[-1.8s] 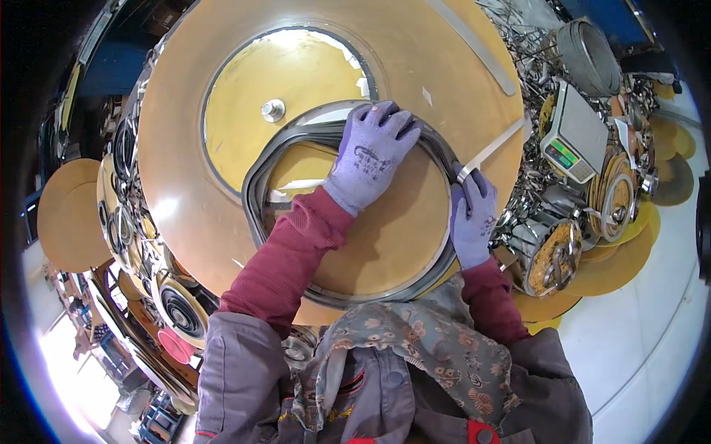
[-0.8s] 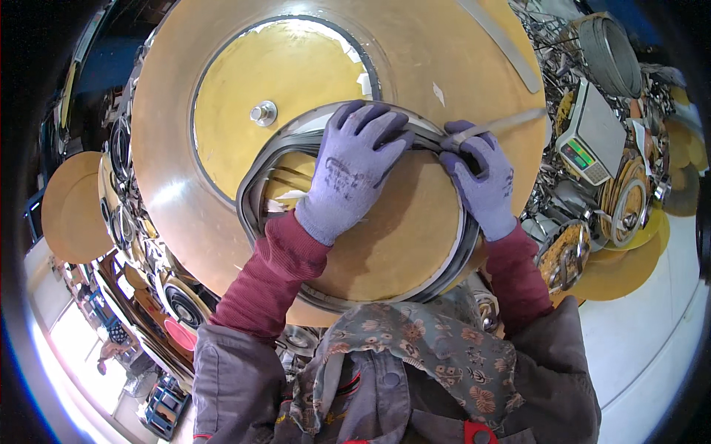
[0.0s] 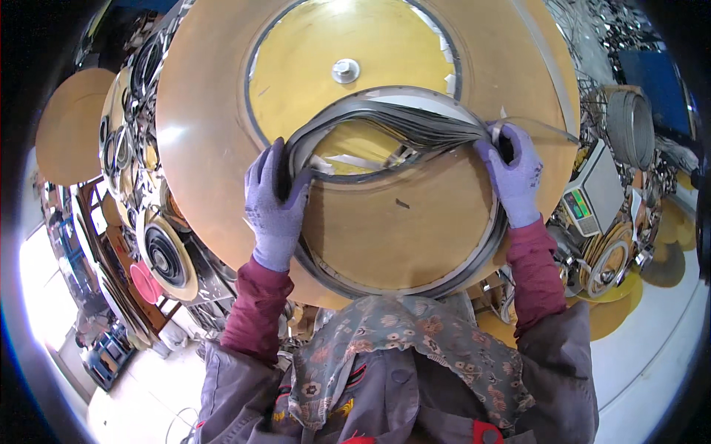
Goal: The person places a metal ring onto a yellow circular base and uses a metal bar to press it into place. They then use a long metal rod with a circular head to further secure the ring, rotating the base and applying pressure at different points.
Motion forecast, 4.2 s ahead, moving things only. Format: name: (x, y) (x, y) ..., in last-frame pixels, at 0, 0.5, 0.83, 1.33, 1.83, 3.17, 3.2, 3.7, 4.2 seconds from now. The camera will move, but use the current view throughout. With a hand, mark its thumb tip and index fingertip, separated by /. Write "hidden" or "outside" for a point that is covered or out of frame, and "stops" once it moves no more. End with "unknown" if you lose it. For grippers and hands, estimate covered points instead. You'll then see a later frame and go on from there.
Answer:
short thin shiny metal strip: (527, 121) (502, 129) (502, 131) (506, 131) (505, 130) (482, 67) (482, 66) (481, 55) (481, 55)
left hand: (305, 174)/(279, 143) (312, 207)/(279, 170) (326, 253)/(280, 226) (313, 234)/(285, 220) (302, 215)/(280, 205) (340, 128)/(343, 100) (341, 128)/(346, 99) (339, 170)/(353, 135) (339, 173)/(350, 131)
right hand: (478, 147)/(498, 129) (482, 142)/(492, 113) (484, 143)/(493, 114) (481, 145)/(495, 114) (484, 143)/(494, 114) (455, 124)/(463, 87) (455, 124)/(466, 86) (437, 174)/(418, 144) (431, 174)/(409, 144)

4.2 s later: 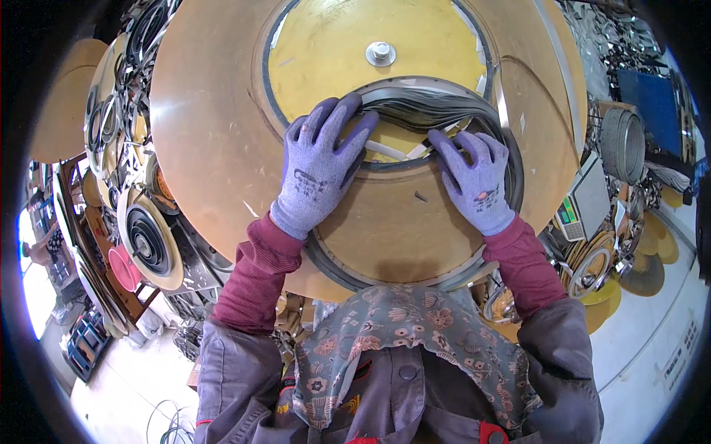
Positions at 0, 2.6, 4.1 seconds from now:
grey coiled metal ring: (413, 185) (411, 200) (403, 176)
left hand: (355, 159)/(375, 116) (330, 140)/(317, 108) (347, 125)/(375, 103)
right hand: (445, 168)/(431, 137) (584, 245)/(602, 231) (428, 104)/(420, 73)

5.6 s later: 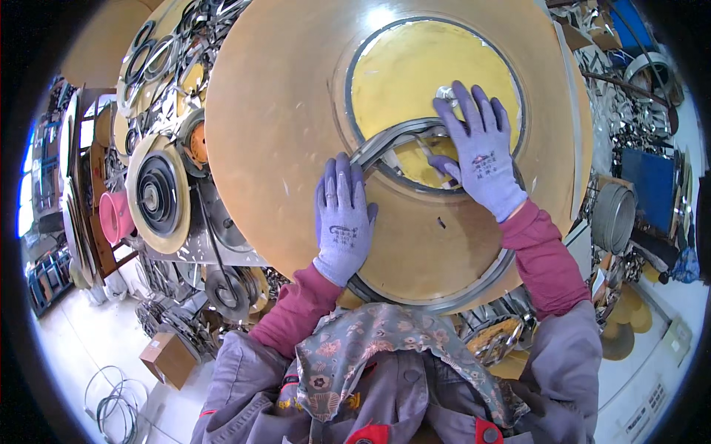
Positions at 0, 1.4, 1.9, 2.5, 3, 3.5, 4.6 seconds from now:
grey coiled metal ring: (431, 214) (412, 213) (359, 191) (340, 173) (339, 172) (339, 174) (335, 167)
long flat metal bar: (577, 122) (577, 127) (641, 173) (569, 235) (551, 262) (534, 285) (505, 208)
left hand: (370, 209)/(353, 165) (399, 168)/(396, 116) (440, 176)/(377, 123) (441, 154)/(381, 70) (427, 141)/(362, 66) (439, 151)/(377, 67) (382, 116)/(346, 59)
right hand: (441, 146)/(437, 100) (573, 213)/(586, 198) (604, 172)/(599, 155) (491, 166)/(489, 156) (477, 175)/(472, 165) (463, 170)/(457, 159) (443, 134)/(436, 119)

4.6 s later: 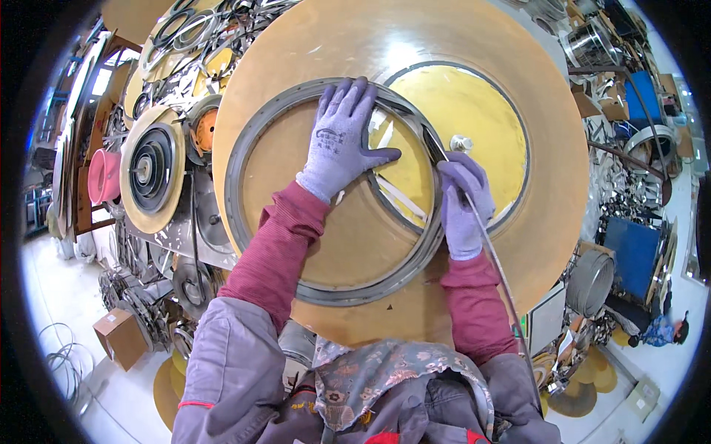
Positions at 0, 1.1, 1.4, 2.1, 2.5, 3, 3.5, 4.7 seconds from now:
long flat metal bar: (494, 261) (542, 185) (546, 187) (564, 206) (568, 223) (592, 141) (598, 155) (557, 93)
left hand: (394, 151)/(374, 88) (394, 151)/(383, 90) (390, 151)/(384, 92) (388, 148)/(394, 93) (429, 186)/(406, 100) (444, 190)/(406, 101) (445, 190)/(406, 102) (444, 213)/(427, 123)
right hand: (448, 181)/(446, 166) (443, 131)/(440, 117) (439, 127)/(435, 112) (441, 128)/(434, 114) (446, 134)/(439, 120) (462, 153)/(456, 143) (458, 158)/(452, 150) (467, 150)/(460, 152)

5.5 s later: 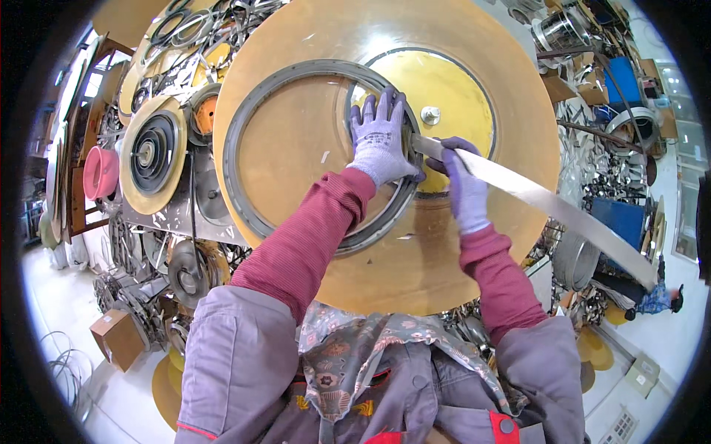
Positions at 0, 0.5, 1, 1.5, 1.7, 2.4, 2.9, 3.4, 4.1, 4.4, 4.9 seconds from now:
grey coiled metal ring: (322, 158) (321, 154) (323, 157) (319, 160) (323, 160) (323, 175) (353, 241) (549, 291) (607, 286) (599, 271) (583, 258)
long flat metal bar: (539, 198) (528, 55) (437, 128) (425, 155) (429, 188) (494, 157) (499, 176) stops
left hand: (413, 171)/(397, 95) (413, 176)/(397, 98) (272, 169)/(232, 143) (262, 203)/(231, 183) (265, 206)/(230, 190) (251, 218)/(235, 206) (226, 211)/(242, 207) (434, 265)/(454, 275) (617, 262)/(614, 266) (592, 274)/(588, 261) (545, 273)/(538, 265)
right hand: (444, 151)/(442, 143) (433, 92)/(427, 86) (465, 248)/(474, 224) (458, 271)/(464, 250) (454, 283)/(460, 263) (481, 234)/(495, 219) (459, 256)/(443, 270) (546, 320)/(539, 329) (577, 314)/(581, 303) (585, 281)/(590, 279) (562, 255)/(569, 255)

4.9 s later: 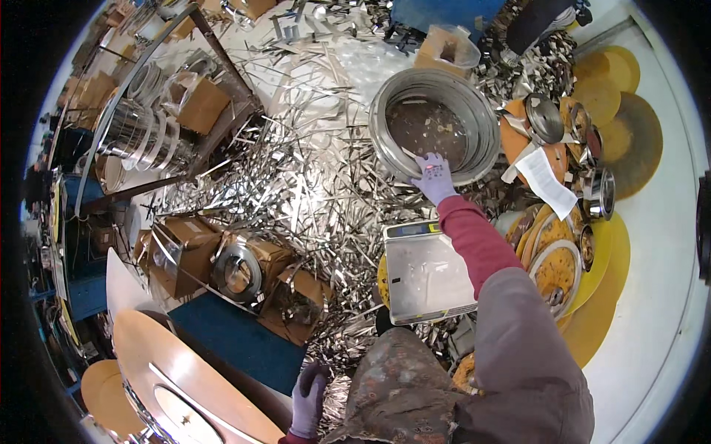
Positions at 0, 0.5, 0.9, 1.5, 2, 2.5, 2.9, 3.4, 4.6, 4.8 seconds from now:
grey coiled metal ring: (434, 125) (427, 118) (426, 144) (426, 144) (426, 144) hidden hidden hidden hidden hidden
long flat metal bar: (198, 408) (198, 408) (198, 408) (201, 399) (160, 413) (126, 421) (119, 393) (120, 348) (97, 370) (86, 345)
large tan turntable with yellow centre: (183, 394) (183, 394) (183, 394) (183, 394) (183, 394) (183, 394) (203, 412) stops
long thin metal ribbon: hidden hidden hidden hidden hidden outside (172, 442) stops
left hand: (321, 377)/(318, 365) (322, 386)/(321, 375) (315, 440)/(283, 435) outside outside outside/(188, 439) (212, 443)/(198, 439) outside outside outside
right hand: (409, 181)/(417, 159) (400, 166)/(407, 156) (339, 238)/(341, 205) (272, 425)/(258, 419) (269, 411)/(273, 408) (145, 440)/(142, 435) (158, 426)/(156, 422) (148, 366)/(150, 354) (140, 401)/(139, 396) (127, 375)/(127, 370)

